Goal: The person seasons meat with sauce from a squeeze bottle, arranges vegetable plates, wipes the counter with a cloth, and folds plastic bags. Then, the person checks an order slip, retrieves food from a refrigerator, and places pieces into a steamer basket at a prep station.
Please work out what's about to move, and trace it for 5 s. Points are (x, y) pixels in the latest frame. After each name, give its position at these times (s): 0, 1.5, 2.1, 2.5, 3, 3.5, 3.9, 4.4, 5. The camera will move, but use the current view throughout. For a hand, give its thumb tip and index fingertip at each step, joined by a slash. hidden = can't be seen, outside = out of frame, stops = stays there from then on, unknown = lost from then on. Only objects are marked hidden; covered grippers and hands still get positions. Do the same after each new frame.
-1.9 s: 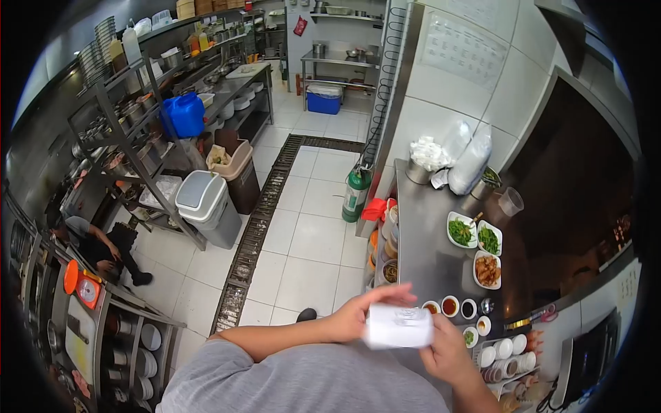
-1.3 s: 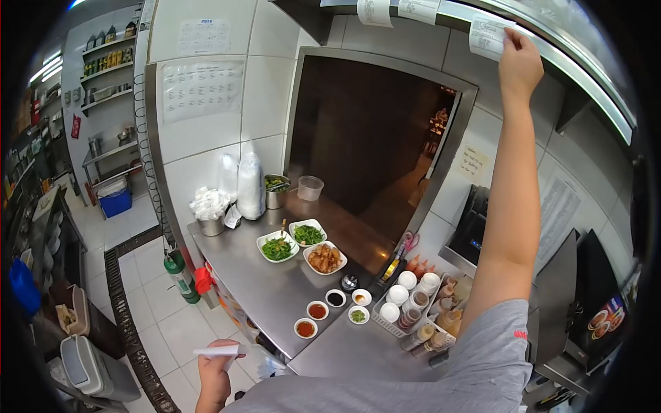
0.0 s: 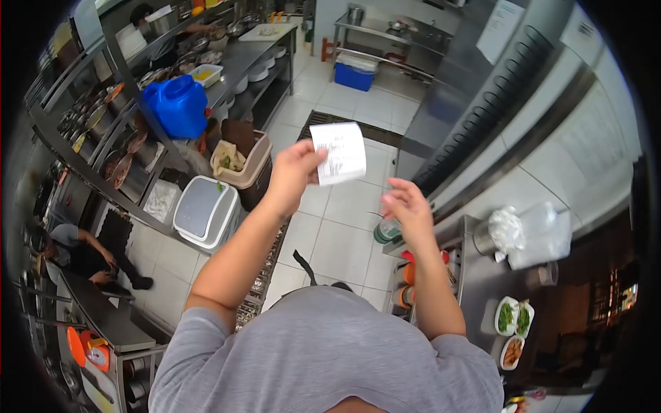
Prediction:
white paper order slip: (339, 153) outside outside outside outside outside outside hidden hidden
left hand: (327, 152)/(331, 153) outside outside outside outside outside outside outside (336, 2)/(335, 2)
right hand: (387, 199)/(389, 184) (362, 108)/(364, 111) (326, 79)/(328, 82) (318, 75)/(319, 76) (308, 74)/(309, 75) (308, 73)/(311, 74) (326, 65)/(328, 67) (353, 39)/(354, 41) outside

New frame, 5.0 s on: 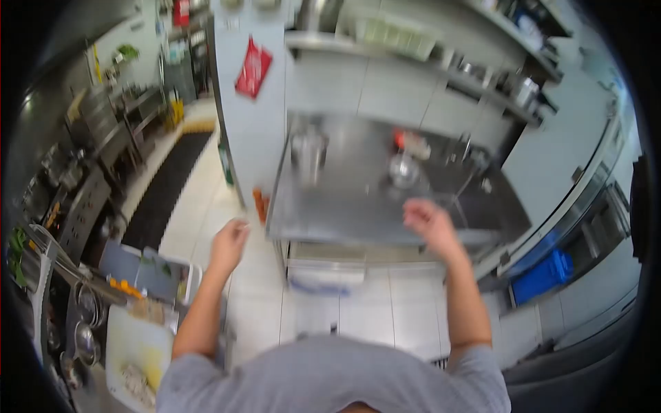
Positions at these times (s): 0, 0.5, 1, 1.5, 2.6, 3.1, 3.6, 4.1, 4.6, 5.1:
green food can: hidden hidden outside outside outside outside (171, 65) (118, 198) (111, 334) outside
left hand: (246, 239)/(244, 233) (294, 272)/(286, 268) (275, 207)/(274, 206) (191, 181)/(191, 182) (197, 189)/(197, 193) unknown
right hand: (408, 222)/(407, 210) (436, 131)/(433, 123) (342, 38)/(338, 26) outside outside unknown

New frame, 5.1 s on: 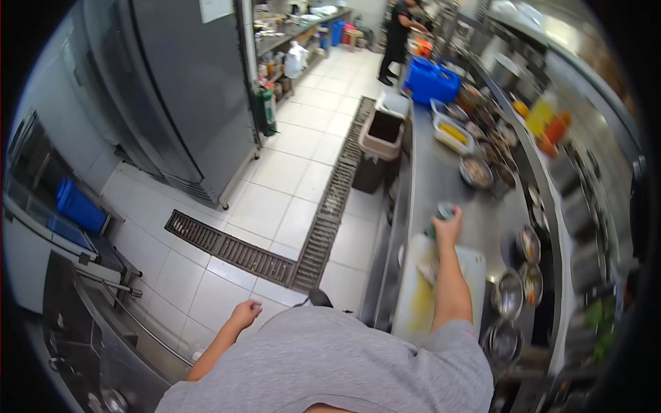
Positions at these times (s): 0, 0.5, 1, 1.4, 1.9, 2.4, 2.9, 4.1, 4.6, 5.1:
gray refrigerator door: hidden (118, 130) (118, 130) (118, 130) (110, 103) (72, 113) (67, 131) (73, 107) stops
stacked white dumpling trays: hidden hidden hidden hidden hidden (115, 81) (115, 81) (115, 80) (117, 80) (100, 108)
left hand: (260, 310)/(259, 307) (222, 334)/(222, 338) (150, 275)/(152, 281) (126, 234)/(128, 238) (104, 252)/(106, 253) (80, 174)/(83, 176) (71, 169)/(75, 171) (105, 116)/(108, 117) (105, 89)/(108, 89) (91, 112)/(94, 110)
right hand: (437, 217)/(456, 208) (291, 185)/(284, 173) (223, 204)/(223, 202) (138, 160)/(139, 157) (116, 99)/(118, 94) (87, 129)/(84, 129) (107, 110)/(109, 109) (111, 86)/(108, 81) (109, 83)/(116, 80) (98, 105)/(104, 104)

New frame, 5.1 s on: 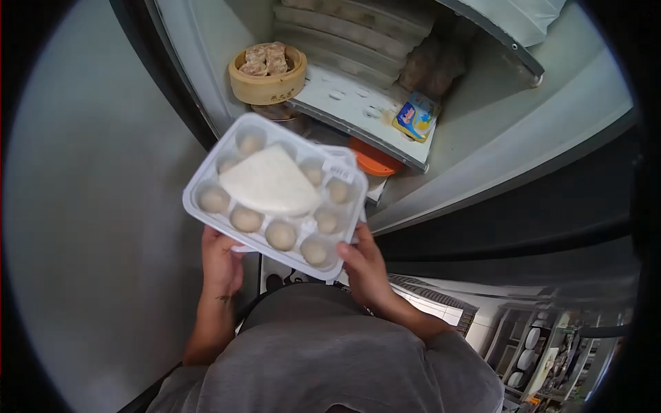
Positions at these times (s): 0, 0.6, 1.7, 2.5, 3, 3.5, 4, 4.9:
stacked white dumpling trays: (277, 196) (331, 177) hidden hidden hidden hidden hidden hidden
left hand: (242, 232)/(237, 206) (287, 190)/(292, 176) (328, 74)/(334, 66) (329, 35)/(336, 33) (340, 41)/(348, 41) (343, 43)/(346, 43) (346, 40)/(347, 39) (346, 35)/(349, 35)
right hand: (339, 246)/(343, 217) (365, 219)/(371, 200) (409, 54)/(417, 53) (421, 57)/(422, 57) (417, 55)/(415, 54) (411, 57)/(405, 58) stops

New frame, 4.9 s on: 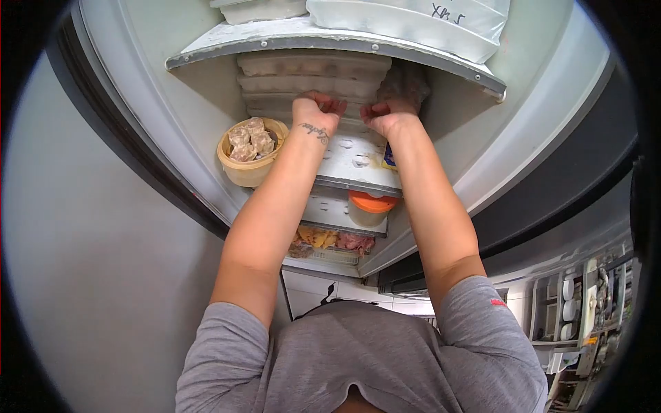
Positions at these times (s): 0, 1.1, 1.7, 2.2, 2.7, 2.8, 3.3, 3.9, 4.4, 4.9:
stacked translucent egg-style containers: (313, 74) (314, 77) (338, 61) (340, 61) (335, 60) (334, 61) (332, 61) (311, 64) stops
clear rectangular food container: (310, 106) (310, 106) (343, 98) (338, 108) (333, 87) (326, 91) (308, 95) (317, 204) (399, 294) (377, 299)
clear plastic lid with label: hidden hidden (334, 87) (331, 90) (327, 77) (321, 81) (306, 80) (304, 169) (375, 246) (355, 242)
clump of yellow frozen rolls: hidden hidden hidden hidden hidden hidden hidden (354, 132) (413, 175) (373, 167)
left hand: (317, 96)/(319, 95) (298, 84)/(300, 83) (270, 43)/(295, 33) (264, 40)/(285, 29) (265, 34)/(291, 28) (261, 26)/(290, 20) (265, 40)/(272, 27) (261, 184)/(250, 168) (287, 288)/(283, 251) (310, 299)/(279, 256)
right hand: (382, 97)/(376, 98) (372, 89)/(370, 85) (369, 107)/(371, 106) (373, 89)/(374, 92) (368, 71)/(363, 69) (368, 80)/(362, 77) (370, 77)/(356, 80) (432, 215)/(404, 200) (459, 290)/(440, 263) (444, 262)/(457, 242)

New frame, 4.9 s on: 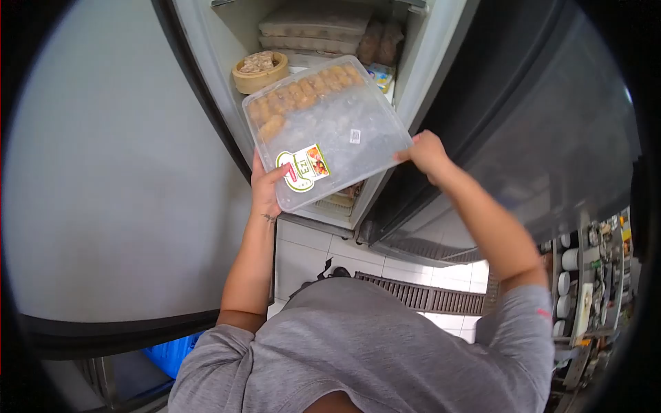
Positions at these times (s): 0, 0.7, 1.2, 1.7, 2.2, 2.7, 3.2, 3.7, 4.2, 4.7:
clear rectangular food container: (325, 132) (300, 147) (309, 146) (311, 141) (323, 132) (325, 129) (326, 130) (325, 133) (336, 134) (335, 132)
clear plastic lid with label: (325, 130) (300, 141) (310, 140) (310, 137) (323, 130) (319, 115) (318, 110) (319, 109) (292, 88) (310, 92)
clump of yellow frozen rolls: (337, 80) (302, 105) (322, 97) (324, 92) (325, 81) (323, 79) (328, 81) (333, 78) (334, 82) (402, 18)
left hand: (291, 167)/(273, 143) (244, 170)/(255, 151) (262, 166)/(254, 146) (265, 168)/(255, 147) (276, 169)/(259, 150) (273, 165)/(258, 148) (249, 161)/(258, 146) (245, 161)/(254, 141) (241, 155)/(259, 132) (242, 151)/(259, 134)
right hand: (398, 156)/(411, 146) (336, 188)/(305, 161) (413, 145)/(380, 136) (374, 163)/(360, 149) (345, 71)/(357, 60) (331, 28)/(335, 30) (338, 68)/(335, 73) (338, 88)/(341, 87) (344, 93)/(347, 88) (382, 37)/(392, 31)

